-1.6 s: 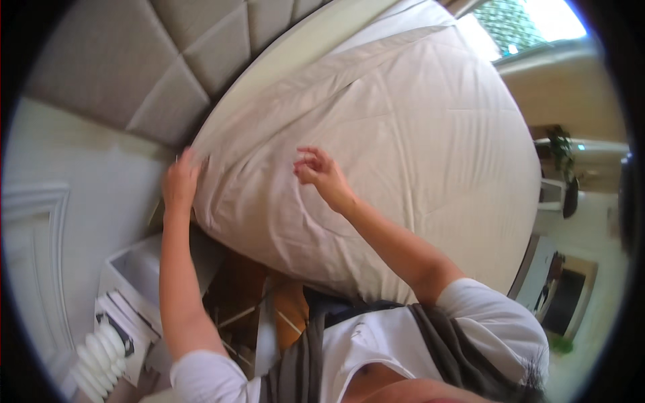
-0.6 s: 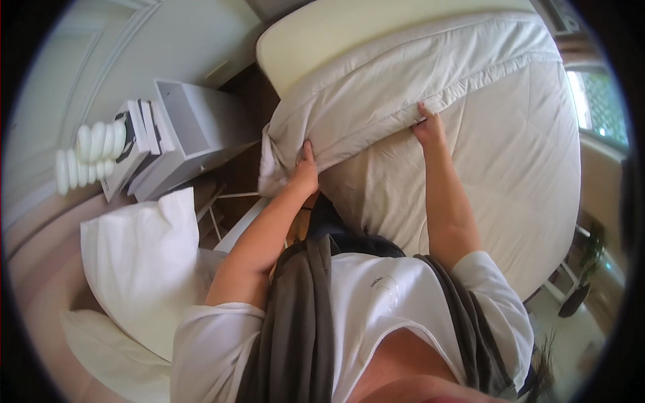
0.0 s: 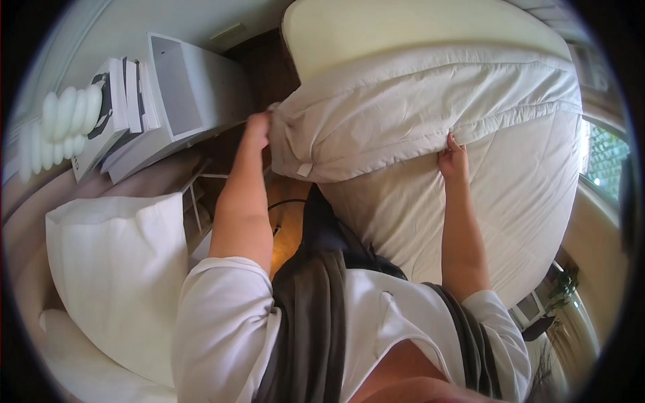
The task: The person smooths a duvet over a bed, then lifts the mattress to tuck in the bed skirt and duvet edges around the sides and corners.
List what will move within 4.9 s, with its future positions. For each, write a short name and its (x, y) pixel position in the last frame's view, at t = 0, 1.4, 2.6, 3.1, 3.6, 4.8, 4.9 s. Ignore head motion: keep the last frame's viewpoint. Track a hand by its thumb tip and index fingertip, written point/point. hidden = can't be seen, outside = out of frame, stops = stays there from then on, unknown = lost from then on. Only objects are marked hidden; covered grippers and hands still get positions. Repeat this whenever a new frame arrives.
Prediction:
beige quilted duvet: (474, 161) (498, 189) (455, 166) (491, 184) (486, 185) (498, 177) (509, 176)
left hand: (261, 114)/(266, 111) (227, 131)/(236, 129) (267, 144)/(270, 145) (248, 147)/(248, 144) (257, 115)/(257, 104) (368, 163)/(378, 148) (361, 160)/(373, 148)
right hand: (449, 133)/(453, 127) (474, 142)/(488, 128) (339, 191)/(322, 175) (452, 141)/(454, 141) (473, 147)/(485, 144) (493, 124)/(501, 132) (499, 123)/(509, 130)

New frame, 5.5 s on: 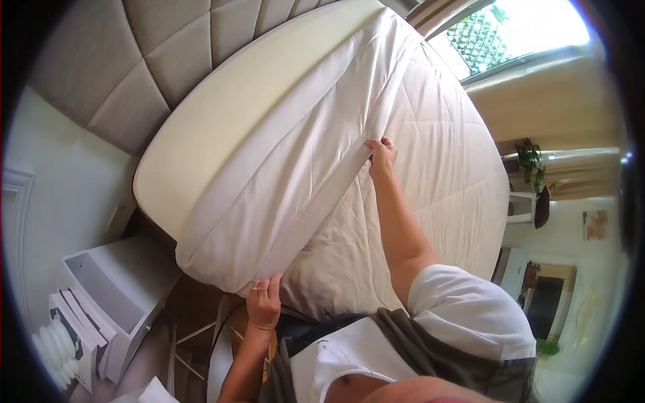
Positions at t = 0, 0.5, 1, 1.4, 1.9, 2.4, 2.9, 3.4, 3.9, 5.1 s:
beige quilted duvet: (398, 166) (352, 185) (345, 185) (364, 194) (364, 186) (342, 187) (323, 193) (349, 166) (348, 177) (370, 190)
left hand: (273, 283)/(275, 269) (247, 291)/(246, 279) (189, 261)/(198, 255) (182, 283)/(181, 282) (266, 269)/(261, 257) (185, 261)/(182, 248) (173, 299)/(174, 291) (191, 290)/(186, 283) (162, 302)/(160, 299) (211, 339)/(211, 333)
right hand: (363, 142)/(367, 137) (342, 143)/(352, 137) (353, 136)/(358, 131) (350, 136)/(357, 128) (363, 119)/(381, 102) (302, 82)/(301, 73) (297, 88)/(292, 85) (302, 117)/(311, 101) (295, 141)/(313, 121) (346, 177)/(336, 178)

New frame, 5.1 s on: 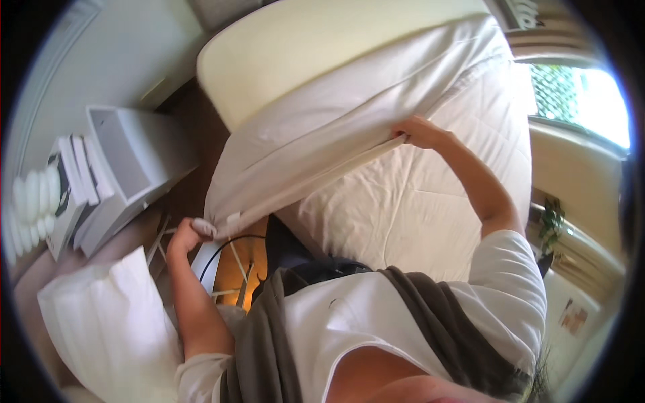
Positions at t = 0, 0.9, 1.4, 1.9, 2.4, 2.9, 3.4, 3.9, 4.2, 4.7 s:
beige quilted duvet: (423, 156) (434, 154) (439, 158) (420, 170) (416, 152) (434, 157) (416, 156) (405, 168) (446, 165) (449, 173)
left hand: (204, 239)/(207, 233) (224, 132)/(220, 130) (212, 151)/(209, 152) (249, 181)/(248, 171) (294, 214)/(298, 201) (248, 179)/(249, 167) (204, 149)/(204, 149) (204, 183)/(198, 179) (211, 171)/(212, 162) (296, 206)/(305, 191)
right hand: (403, 136)/(394, 132) (454, 112)/(461, 103) (433, 131)/(440, 122) (395, 141)/(396, 138) (379, 149)/(385, 140) (394, 136)/(391, 140) (417, 112)/(441, 109) (281, 194)/(273, 174) (326, 202)/(313, 195) (405, 124)/(424, 123)

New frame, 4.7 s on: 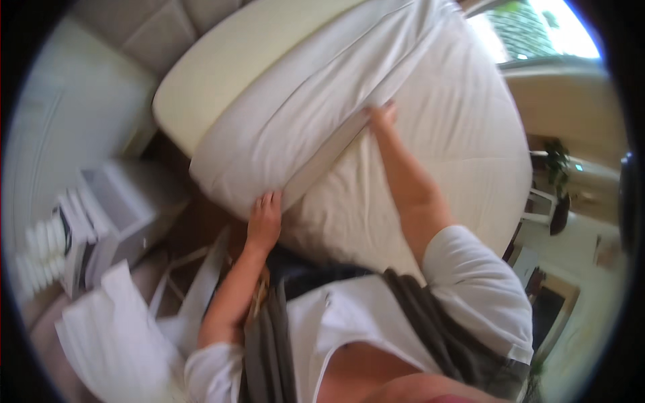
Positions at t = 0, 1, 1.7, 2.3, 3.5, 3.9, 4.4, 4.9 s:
beige quilted duvet: (408, 136) (306, 132) (373, 189) (397, 239) (457, 280) (390, 152) stops
left hand: (271, 214)/(273, 197) (185, 205)/(182, 205) (211, 198)/(202, 193) (270, 244)/(271, 244) (397, 301)/(419, 282) (429, 302)/(441, 291) (439, 311)/(451, 298) (459, 287)/(462, 280)
right hand: (358, 108)/(378, 100) (299, 58)/(308, 47) (315, 266)/(307, 263) (360, 302)/(358, 301) (411, 330)/(410, 329) (434, 312)/(435, 309) (438, 325)/(434, 317) (482, 273)/(480, 265)

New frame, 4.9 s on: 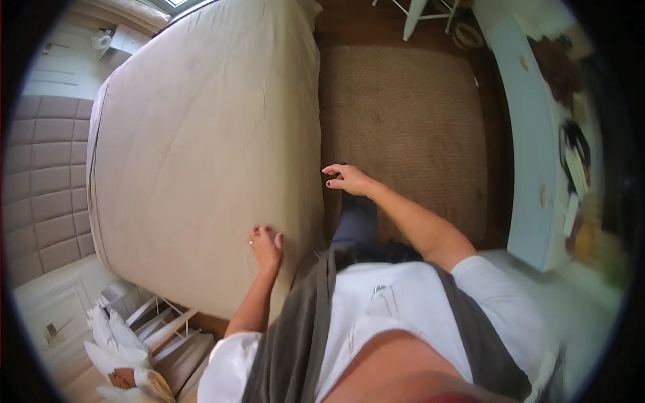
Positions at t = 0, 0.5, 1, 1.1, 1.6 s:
beige quilted duvet: (207, 151) (207, 151) (207, 151) (207, 151) (208, 86)
left hand: (284, 235)/(272, 223) (285, 93)/(260, 67) (293, 116)/(261, 93) (295, 115)/(263, 94) (276, 76)/(260, 78)
right hand: (331, 180)/(329, 166) (315, 67)/(322, 78) (334, 34)/(343, 44) (325, 18)/(333, 30) (312, 9)/(311, 6)

